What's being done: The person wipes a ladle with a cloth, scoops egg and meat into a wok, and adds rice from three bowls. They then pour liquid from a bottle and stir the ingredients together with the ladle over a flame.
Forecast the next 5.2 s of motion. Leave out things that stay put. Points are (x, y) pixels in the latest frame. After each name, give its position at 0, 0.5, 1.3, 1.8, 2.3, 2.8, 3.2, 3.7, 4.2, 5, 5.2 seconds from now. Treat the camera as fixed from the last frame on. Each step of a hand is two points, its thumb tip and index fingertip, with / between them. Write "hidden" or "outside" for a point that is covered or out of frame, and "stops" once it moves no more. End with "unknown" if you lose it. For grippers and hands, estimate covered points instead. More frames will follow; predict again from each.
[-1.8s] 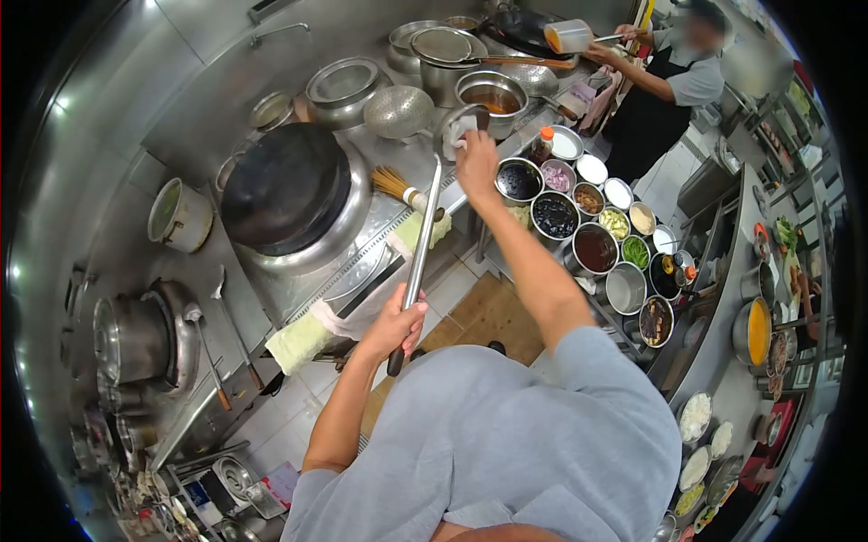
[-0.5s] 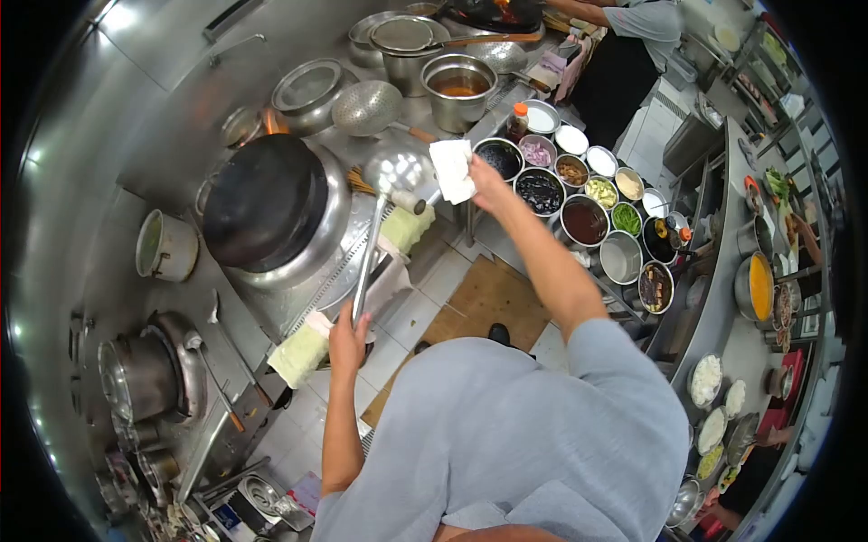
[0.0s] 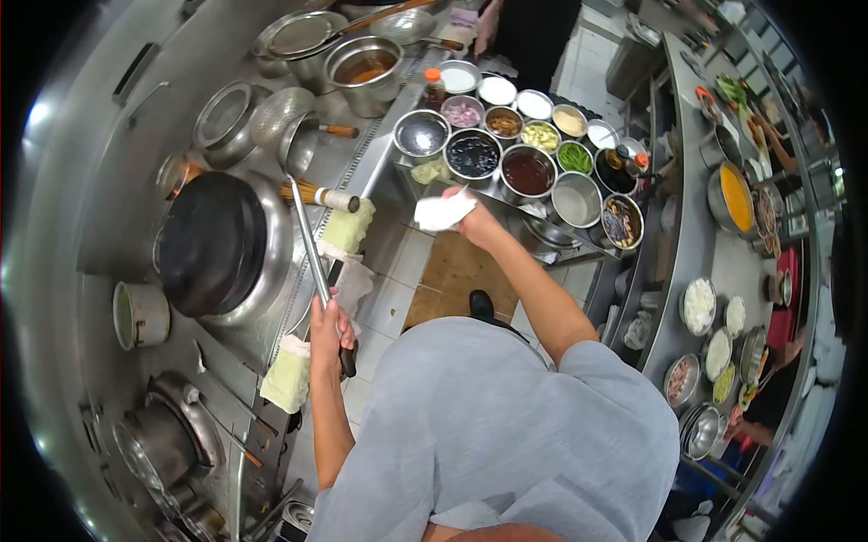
long steel ladle with wooden handle: (302, 220) (319, 232) (255, 175) (336, 164) (382, 35) (387, 50) (385, 52) (371, 51) (379, 61) (365, 68) (365, 67)
small white cloth: (442, 210) (489, 191) stops
large black wok: (212, 244) (212, 244) (212, 244) (212, 244) (212, 244) (212, 244) (212, 244) (212, 244) (212, 244) (195, 254) (185, 256)
left hand: (333, 301)/(338, 292) (349, 307)/(351, 300) (271, 262)/(255, 251) (255, 282)/(234, 273) (372, 253)/(371, 253) (366, 254)/(367, 253) (393, 238)/(395, 241) (254, 279)/(231, 273) (242, 287)/(221, 284) (147, 309)/(161, 313) (119, 299)/(133, 309)
right hand: (447, 206)/(440, 200) (493, 206)/(495, 189) (325, 263)/(326, 251) (375, 242)/(378, 228) (400, 69)/(400, 69) (406, 65)/(411, 66) (406, 61)/(409, 61) (397, 67)/(403, 67) (394, 71)/(403, 72) (385, 76)/(392, 80) (384, 79)/(391, 83)

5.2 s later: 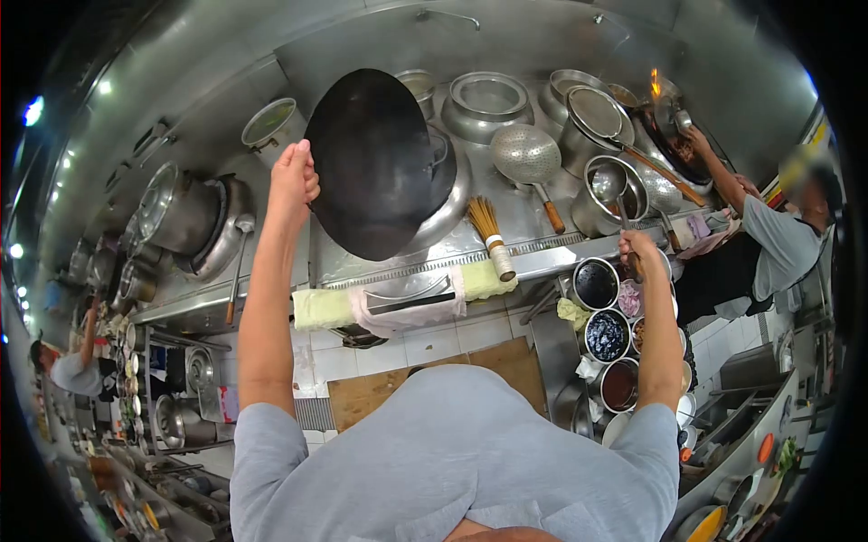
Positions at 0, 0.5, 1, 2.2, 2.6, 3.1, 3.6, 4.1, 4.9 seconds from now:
long steel ladle with wooden handle: (621, 207) (631, 209) (623, 206) (561, 136) (411, 172) (401, 168) (571, 437) outside outside
large black wok: (370, 164) (368, 182) (387, 166) (389, 168) (389, 168) (389, 168) (389, 168) hidden hidden
left hand: (303, 142)/(306, 163) (311, 217)/(321, 229) (355, 209)/(366, 214) (387, 240)/(375, 221) (387, 238)/(376, 213) (339, 342)/(296, 333) outside outside outside
right hand: (622, 230)/(623, 240) (630, 231)/(632, 241) (629, 217)/(631, 221) (590, 164)/(570, 163) (420, 201)/(423, 200) (406, 210)/(399, 203) (509, 491)/(519, 452) outside outside

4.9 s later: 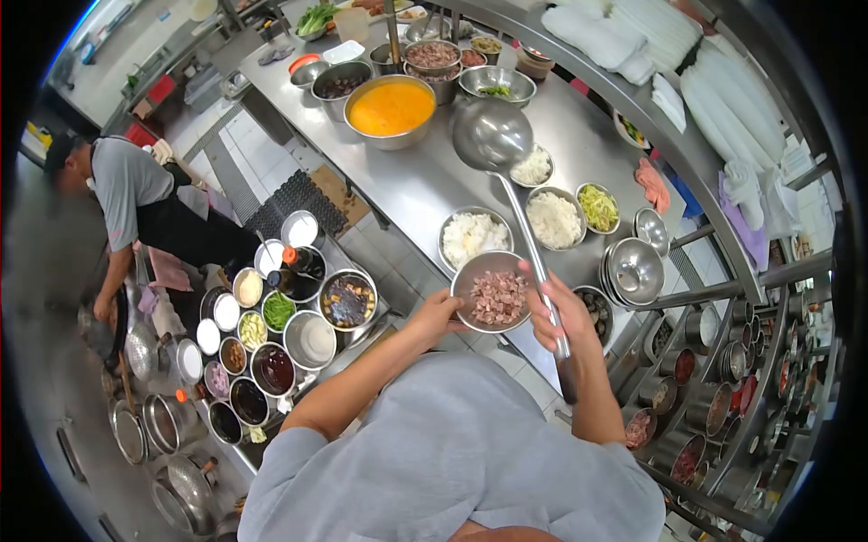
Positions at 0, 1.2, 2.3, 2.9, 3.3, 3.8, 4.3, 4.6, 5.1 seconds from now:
long steel ladle with wooden handle: (521, 220) (437, 114) (387, 120) (395, 117) (400, 102) (396, 90) (401, 112) (412, 172) (373, 396)
small steel bowl of diced meat: (492, 291) (318, 180) (310, 198) (318, 187) (322, 162) (359, 138) (373, 110) (369, 150) (330, 350)
left hand: (460, 300)/(467, 297) (306, 212)/(308, 214) (299, 231)/(302, 236) (304, 214)/(308, 220) (307, 185)/(308, 196) (342, 152)/(346, 160) (366, 125)/(365, 133) (359, 165)/(362, 174) (320, 353)/(325, 356)
right hand: (546, 281)/(524, 268) (456, 134)/(458, 133) (396, 131)/(395, 135) (411, 122)/(401, 129) (419, 101)/(405, 112) (421, 88)/(404, 99) (435, 122)/(410, 130) (454, 190)/(432, 196) (421, 406)/(405, 412)

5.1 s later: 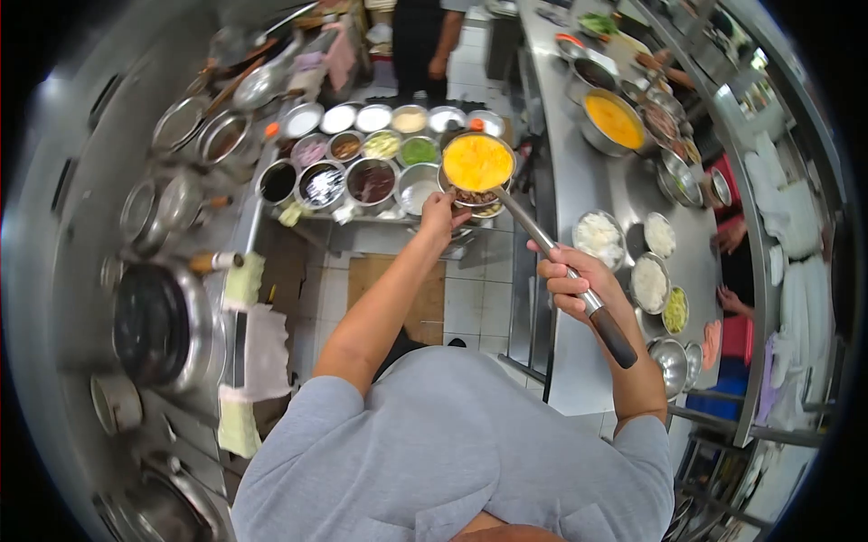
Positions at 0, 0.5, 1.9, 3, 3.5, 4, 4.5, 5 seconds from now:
long steel ladle with wooden handle: (523, 218) (206, 300) (167, 326) (146, 320) (130, 338) (141, 318) (135, 319) (131, 320)
small steel bowl of diced meat: (473, 190) (213, 269) (179, 442) (180, 453) (212, 503) (187, 485) (191, 472) (205, 466)
left hand: (452, 190)/(451, 196) (207, 287)/(215, 290) (188, 460)/(193, 458) (195, 471)/(200, 471) (220, 510)/(218, 503) (202, 499)/(200, 490) (206, 491)/(208, 488) (219, 486)/(222, 481)
right hand: (558, 249)/(539, 246) (222, 313)/(215, 318) (277, 296)/(282, 296) (171, 307)/(162, 303) (140, 324)/(133, 322) (159, 325)/(153, 313) (155, 313)/(145, 306) (148, 306)/(138, 304)

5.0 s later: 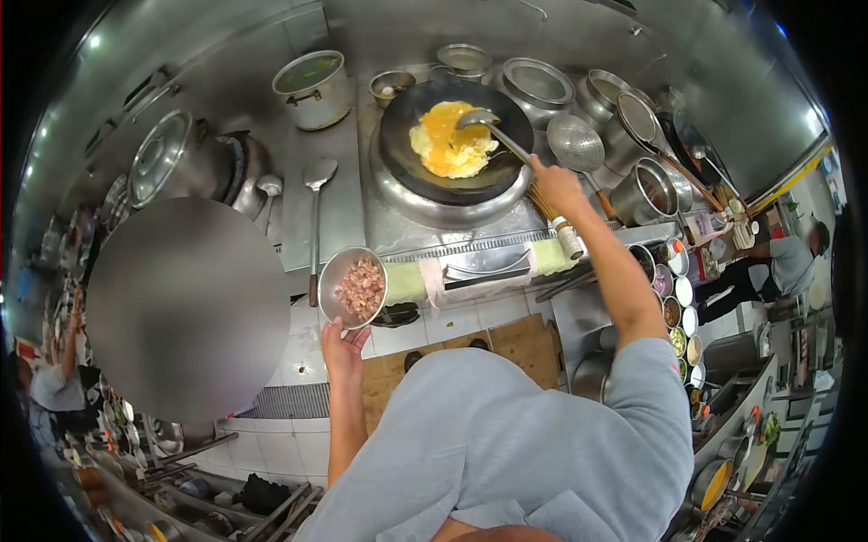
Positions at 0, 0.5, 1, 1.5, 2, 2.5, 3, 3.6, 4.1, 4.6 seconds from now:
long steel ladle with wooden handle: (505, 140) (510, 141) (495, 140) (511, 147) (502, 141) (514, 138) (516, 141) (489, 149) (497, 139) (479, 136)
small steel bowl of diced meat: (353, 287) (338, 296) (345, 289) (340, 288) (342, 289) (330, 295) (333, 301) (337, 305) (349, 303) (353, 296)
left hand: (338, 319)/(339, 315) (324, 327)/(326, 326) (327, 320)/(330, 320) (325, 319)/(328, 319) (326, 318)/(328, 317) (319, 327)/(320, 323) (319, 331)/(321, 327) (321, 335)/(325, 338) (329, 332)/(333, 337) (333, 327)/(336, 335)
right hand: (546, 178)/(535, 157) (551, 180)/(539, 157) (529, 190)/(523, 164) (539, 201)/(538, 175) (538, 183)/(524, 157) (558, 171)/(539, 152) (553, 168)/(539, 152) (545, 175)/(523, 151) (548, 167)/(531, 150) (531, 168)/(510, 145)

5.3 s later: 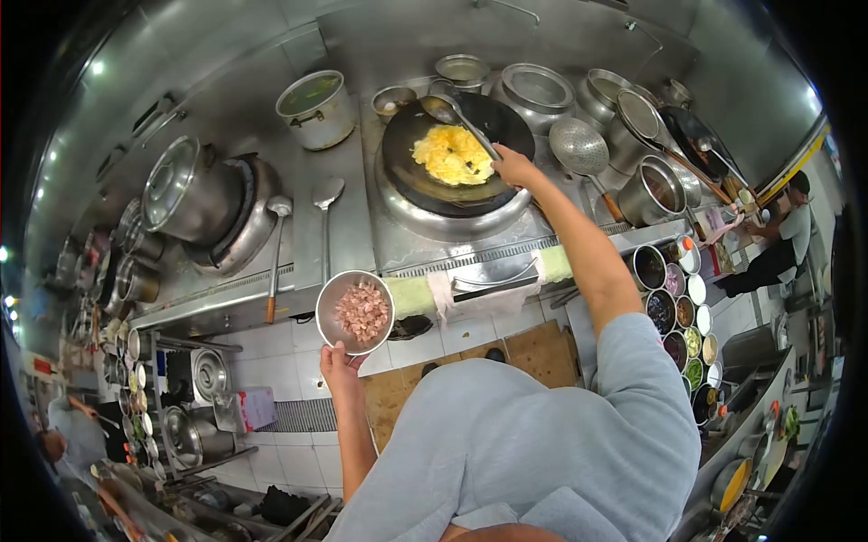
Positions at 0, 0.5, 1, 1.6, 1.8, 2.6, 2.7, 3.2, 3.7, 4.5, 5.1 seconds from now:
long steel ladle with wooden handle: (469, 127) (473, 153) (477, 155) (465, 134) (452, 136) (481, 156) (497, 161) (511, 161) (512, 154) (515, 177) (514, 146)
small steel bowl of diced meat: (355, 312) (371, 304) (356, 316) (348, 323) (350, 319) (365, 302) (364, 307) (361, 320) (377, 309) (374, 313) (368, 316)
left hand: (338, 342)/(340, 349) (350, 335)/(353, 339) (339, 347)/(342, 355) (333, 355)/(337, 354) (334, 350)/(338, 352) (345, 333)/(347, 342) (344, 334)/(346, 343) (346, 346)/(348, 356) (357, 333)/(358, 343) (356, 340)/(358, 350) (350, 344)/(353, 352)
right hand: (496, 168)/(495, 146) (518, 192)/(506, 165) (524, 185)/(514, 161) (479, 167)/(483, 149) (475, 174)/(477, 153) (537, 199)/(520, 176) (545, 201)/(527, 177) (558, 197)/(537, 171) (552, 187)/(544, 167) (577, 217)/(565, 191) (525, 193)/(532, 175)

